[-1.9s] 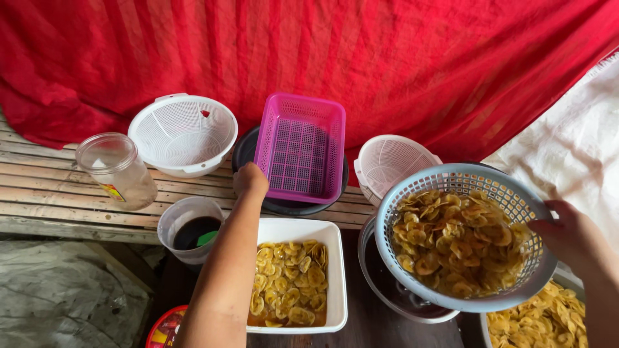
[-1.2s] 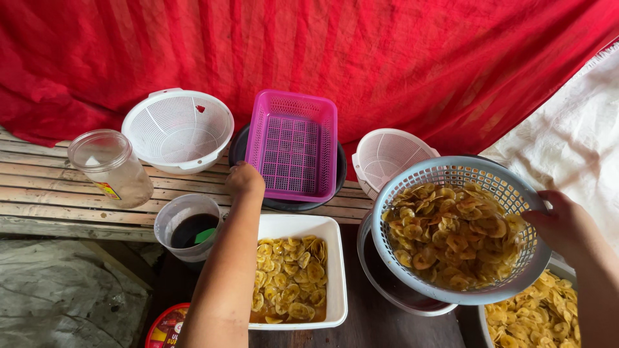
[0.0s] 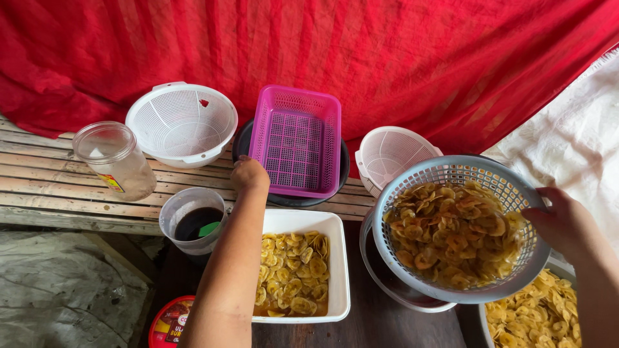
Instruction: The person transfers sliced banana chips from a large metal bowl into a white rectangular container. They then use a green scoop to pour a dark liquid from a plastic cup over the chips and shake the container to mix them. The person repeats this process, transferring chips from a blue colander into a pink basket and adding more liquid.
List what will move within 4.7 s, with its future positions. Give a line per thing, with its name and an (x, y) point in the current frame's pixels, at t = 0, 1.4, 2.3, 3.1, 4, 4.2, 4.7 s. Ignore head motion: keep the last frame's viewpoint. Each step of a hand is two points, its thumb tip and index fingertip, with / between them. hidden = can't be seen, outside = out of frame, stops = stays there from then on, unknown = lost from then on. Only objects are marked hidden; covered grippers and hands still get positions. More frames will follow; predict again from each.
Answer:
light blue round colander: (462, 229) (392, 150) (311, 103) (315, 71) (320, 83) (327, 81) (329, 81)
left hand: (248, 162)/(239, 158) (248, 164)/(241, 160) (257, 164)/(251, 163) (255, 165)/(245, 161) (256, 167)/(242, 157) (255, 167)/(241, 157) (253, 166)/(247, 166)
right hand: (525, 215)/(533, 197) (449, 129)/(452, 110) (323, 85)/(332, 68) (323, 81)/(320, 58) (351, 105)/(349, 90) (361, 104)/(360, 87) (366, 106)/(368, 85)

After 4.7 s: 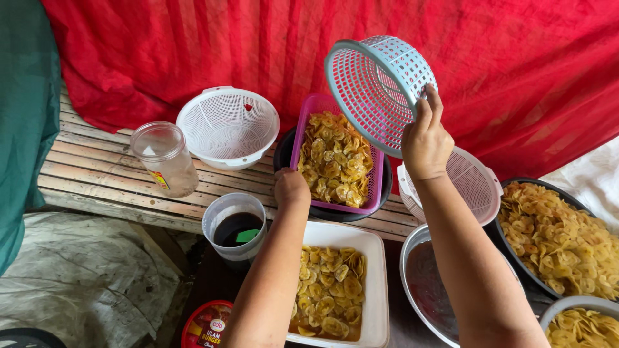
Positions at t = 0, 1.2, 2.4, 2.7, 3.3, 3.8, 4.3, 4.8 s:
light blue round colander: (380, 94) (381, 99) (342, 93) (281, 88) (181, 102) (166, 111) (130, 123) (135, 123)
pink rectangular basket: (337, 156) (342, 162) (354, 214) stops
stainless steel bowl: (443, 285) (443, 285) (461, 275) (467, 279) (474, 200) (351, 162) (309, 152) (304, 149)
left hand: (291, 174)/(285, 174) (315, 148)/(297, 134) (285, 134)/(287, 122) (233, 139)/(233, 124) (157, 166)/(146, 151) (137, 181)/(136, 165) (108, 197)/(106, 183) (110, 198)/(107, 184)
right hand: (419, 122)/(424, 99) (423, 126)/(426, 103) (514, 299)/(515, 301) (509, 308)/(508, 302) (537, 218)/(533, 217) (409, 165)/(404, 161) (366, 150)/(363, 139) (364, 146)/(359, 124)

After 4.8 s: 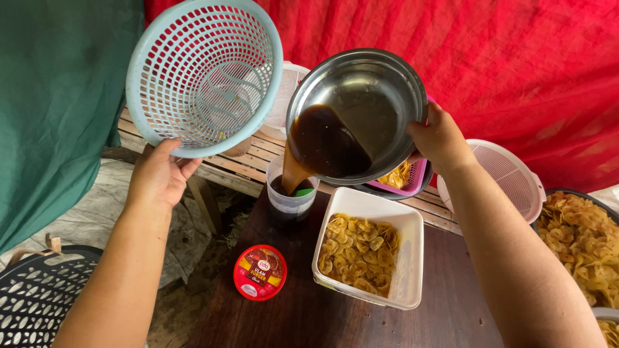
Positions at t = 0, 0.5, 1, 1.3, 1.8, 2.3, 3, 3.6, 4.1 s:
light blue round colander: (205, 77) (204, 74) (199, 71) (183, 67) (172, 67) (183, 63) (428, 104) (519, 281) (511, 286)
stainless steel bowl: (357, 116) (356, 103) (348, 92) (340, 91) (315, 120) (332, 115) (446, 182) (465, 317) (489, 328)
left hand: (175, 139)/(173, 128) (174, 136)/(173, 122) (169, 134)/(171, 120) (160, 130)/(162, 118) (153, 129)/(155, 118) (159, 127)/(161, 115) (332, 142)/(330, 125) (458, 262)/(440, 247) (325, 232)/(320, 216)
right hand: (410, 125)/(407, 106) (411, 116)/(411, 92) (402, 109)/(413, 76) (394, 125)/(411, 81) (375, 159)/(385, 115) (382, 160)/(401, 118) (483, 207)/(486, 193) (524, 340)/(512, 331) (425, 306)/(416, 289)

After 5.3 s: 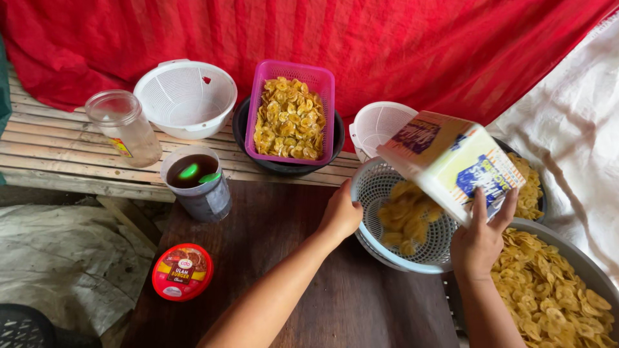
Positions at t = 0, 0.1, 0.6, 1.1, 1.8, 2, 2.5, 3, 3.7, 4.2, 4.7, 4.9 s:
light blue round colander: (404, 220) (405, 224) (409, 224) (414, 217) (414, 221) (414, 223) (415, 213) (421, 212) stops
white rectangular plastic container: (452, 166) (446, 166) (462, 191) (470, 182) (482, 183) (491, 188) (487, 176) (395, 138) (305, 218) (312, 213) (294, 222) (294, 224)
left hand: (357, 202)/(356, 181) (357, 201)/(356, 183) (358, 204)/(356, 184) (357, 200)/(355, 178) (358, 200)/(355, 178) (357, 200)/(353, 177) (360, 200)/(353, 177) (313, 179)/(298, 152) (260, 243)/(259, 227) (264, 234)/(261, 212) (254, 236)/(240, 216) (254, 231)/(242, 216)
right hand: (470, 221)/(479, 188) (470, 222)/(473, 191) (487, 234)/(491, 220) (502, 227)/(506, 213) (519, 226)/(536, 207) (524, 228)/(544, 214) (526, 225)/(538, 207) (422, 203)/(427, 172) (506, 240)/(506, 228) (461, 232)/(477, 217) (549, 289)/(599, 311) (506, 286)/(556, 293)

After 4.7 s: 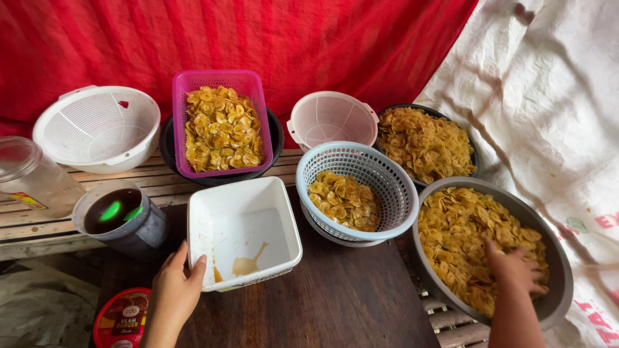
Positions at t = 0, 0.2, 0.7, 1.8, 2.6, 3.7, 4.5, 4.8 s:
handful of banana chips: hidden hidden (478, 252) (491, 192) (250, 243) stops
right hand: (487, 234)/(527, 242) (453, 241)/(493, 236) (445, 250)/(476, 233) (474, 190)/(475, 185) (276, 203)/(274, 179) (471, 242)/(510, 224) (473, 240)/(492, 223) (490, 228)/(500, 218)

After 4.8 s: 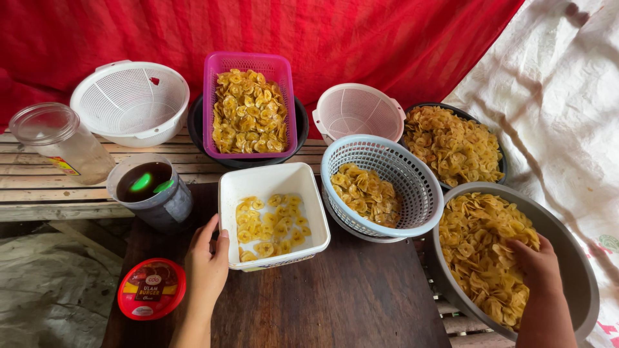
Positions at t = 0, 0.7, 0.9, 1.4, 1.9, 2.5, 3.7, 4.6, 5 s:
white rectangular plastic container: (274, 216) (276, 218) (278, 221) (280, 218) (279, 217) (280, 219) (262, 216) (254, 217) (254, 215)
green plastic scoop: (151, 185) (151, 185) (151, 185) (151, 185) (151, 185) (151, 185) (151, 185) (165, 181) (166, 180)
handful of banana chips: (516, 242) (494, 164) (349, 177) (248, 231) (248, 231) (248, 231) (248, 231) hidden hidden
handful of banana chips: hidden hidden hidden hidden hidden (511, 266) (314, 189) (240, 225) (240, 225)
left hand: (225, 233)/(218, 216) (230, 234)/(221, 218) (232, 235)/(224, 219) (234, 235)/(225, 217) (233, 234)/(224, 217) (234, 235)/(225, 218) (214, 229)/(206, 217) (212, 226)/(205, 215) (212, 224)/(205, 214)
right hand: (513, 239)/(525, 230) (494, 160)/(488, 150) (358, 175)/(352, 151) (308, 184)/(304, 171) (459, 270)/(495, 254) (488, 264)/(514, 252) (298, 191)/(297, 178) (189, 175)/(181, 173) (213, 171)/(202, 170)

